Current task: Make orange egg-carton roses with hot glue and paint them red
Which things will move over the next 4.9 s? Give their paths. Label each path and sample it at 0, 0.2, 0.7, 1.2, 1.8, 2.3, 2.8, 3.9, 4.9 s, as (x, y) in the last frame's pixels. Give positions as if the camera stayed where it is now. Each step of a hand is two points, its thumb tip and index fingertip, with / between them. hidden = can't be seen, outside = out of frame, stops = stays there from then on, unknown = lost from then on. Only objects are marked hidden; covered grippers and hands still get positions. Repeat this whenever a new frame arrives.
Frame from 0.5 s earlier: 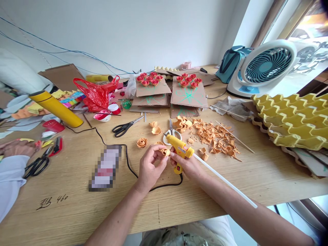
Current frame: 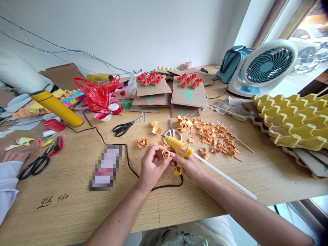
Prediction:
yellow hot glue gun: (179, 148) (181, 146) (182, 146) (182, 146) (182, 147) (185, 146) (183, 156) (182, 161) (182, 161)
small orange egg-carton rosebud: (166, 154) (169, 152) (172, 156) (171, 158) (169, 158) (166, 152) (156, 147) stops
left hand: (169, 156)/(166, 152) (168, 156)/(168, 150) (172, 159)/(171, 151) (172, 160)/(173, 155) (173, 160)/(171, 154) (167, 156)/(170, 148) (153, 149)/(159, 141) stops
right hand: (169, 154)/(166, 152) (173, 150)/(170, 153) (174, 150)/(171, 150) (174, 149)/(170, 149) (172, 152)/(168, 150) (174, 151)/(171, 151) (175, 163)/(175, 170) (170, 167)/(181, 172) (170, 167)/(181, 172)

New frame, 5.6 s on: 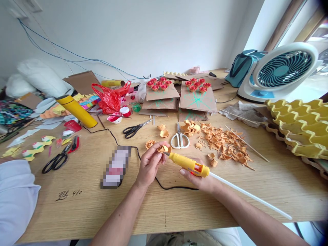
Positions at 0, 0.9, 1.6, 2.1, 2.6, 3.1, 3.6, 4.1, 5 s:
yellow hot glue gun: (190, 165) (200, 151) (191, 151) stops
small orange egg-carton rosebud: (163, 150) (164, 151) (173, 158) stops
left hand: (162, 152)/(165, 143) (165, 154)/(168, 147) (172, 160)/(174, 155) (173, 162)/(178, 156) stops
right hand: (177, 169)/(189, 174) (190, 152)/(188, 160) (176, 162)/(182, 159) (176, 163)/(185, 159) (177, 163)/(185, 160) (177, 162)/(185, 160) (177, 161)/(184, 160) (177, 162)/(181, 159) (178, 162)/(185, 159)

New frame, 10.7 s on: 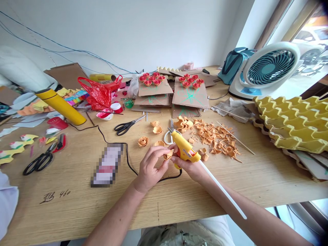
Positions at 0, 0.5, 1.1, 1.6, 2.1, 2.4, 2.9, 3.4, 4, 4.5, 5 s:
small orange egg-carton rosebud: (168, 155) (167, 154) (167, 155) (167, 155) (167, 155) (167, 155) (167, 154) (167, 154) (167, 156) (167, 156) (153, 146)
left hand: (166, 157)/(171, 152) (165, 157)/(169, 153) (166, 158)/(170, 153) (165, 158)/(169, 154) (166, 159)/(169, 154) (164, 159)/(169, 155) (164, 159)/(169, 155) (166, 158)/(169, 151) (167, 158)/(171, 154) (168, 158)/(171, 154) (156, 148)/(156, 145)
right hand: (170, 158)/(176, 155) (169, 157)/(175, 155) (168, 157)/(174, 154) (169, 157)/(173, 156) (168, 158)/(173, 156) (168, 158)/(174, 156) (169, 158)/(174, 156) (170, 156)/(174, 156) (170, 158)/(173, 156) (170, 155)/(173, 157) (177, 146)/(177, 148)

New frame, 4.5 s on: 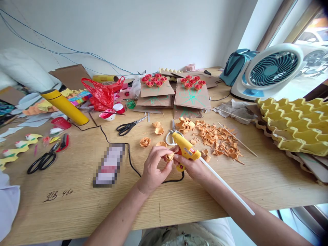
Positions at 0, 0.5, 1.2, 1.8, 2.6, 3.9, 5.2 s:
yellow hot glue gun: (186, 148) (190, 143) (190, 144) (191, 144) (188, 145) (190, 144) (183, 158)
small orange egg-carton rosebud: (169, 157) (155, 147) (150, 155) hidden hidden (153, 156) (153, 156)
orange egg-carton cup: (161, 144) (161, 144) (161, 144) (170, 145) (173, 148) (166, 153) (166, 153)
orange egg-carton petal: hidden hidden hidden hidden hidden (170, 151) (158, 141)
left hand: (169, 159)/(173, 155) (158, 149)/(158, 145) (155, 154)/(153, 148) (169, 149)/(170, 138) (172, 154)/(173, 157) (170, 160)/(170, 163) (159, 146)/(154, 149)
right hand: (172, 156)/(175, 157) (179, 147)/(179, 149) (179, 148)/(181, 150) (179, 148)/(180, 152) (174, 149)/(177, 152) (181, 144)/(180, 153) (172, 162)/(176, 166)

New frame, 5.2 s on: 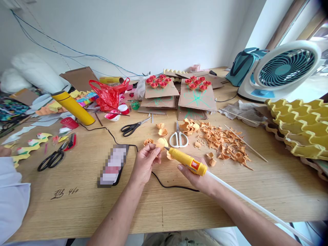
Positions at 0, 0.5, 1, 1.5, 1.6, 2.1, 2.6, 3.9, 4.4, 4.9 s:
yellow hot glue gun: (188, 161) (188, 161) (187, 161) (187, 161) (187, 161) (188, 160) (188, 160) (188, 160) (186, 161) (201, 148)
orange egg-carton petal: (162, 143) (162, 143) (160, 143) (159, 143) (160, 143) (160, 143) (161, 143) (161, 143) (160, 142) (171, 146)
left hand: (163, 148)/(158, 151) (163, 148)/(158, 151) (161, 147)/(156, 150) (159, 147)/(156, 146) (159, 147)/(156, 146) (159, 147)/(156, 146) (159, 148)/(157, 146) (159, 147)/(157, 148) (158, 146)/(156, 145) (168, 154)/(171, 154)
right hand: (176, 165)/(180, 169) (176, 164)/(186, 172) (176, 165)/(188, 172) (177, 164)/(188, 171) (177, 164)/(188, 171) (178, 162)/(188, 170) (178, 163)/(188, 170) (178, 162)/(188, 171) (176, 165)/(187, 173) (193, 147)/(188, 158)

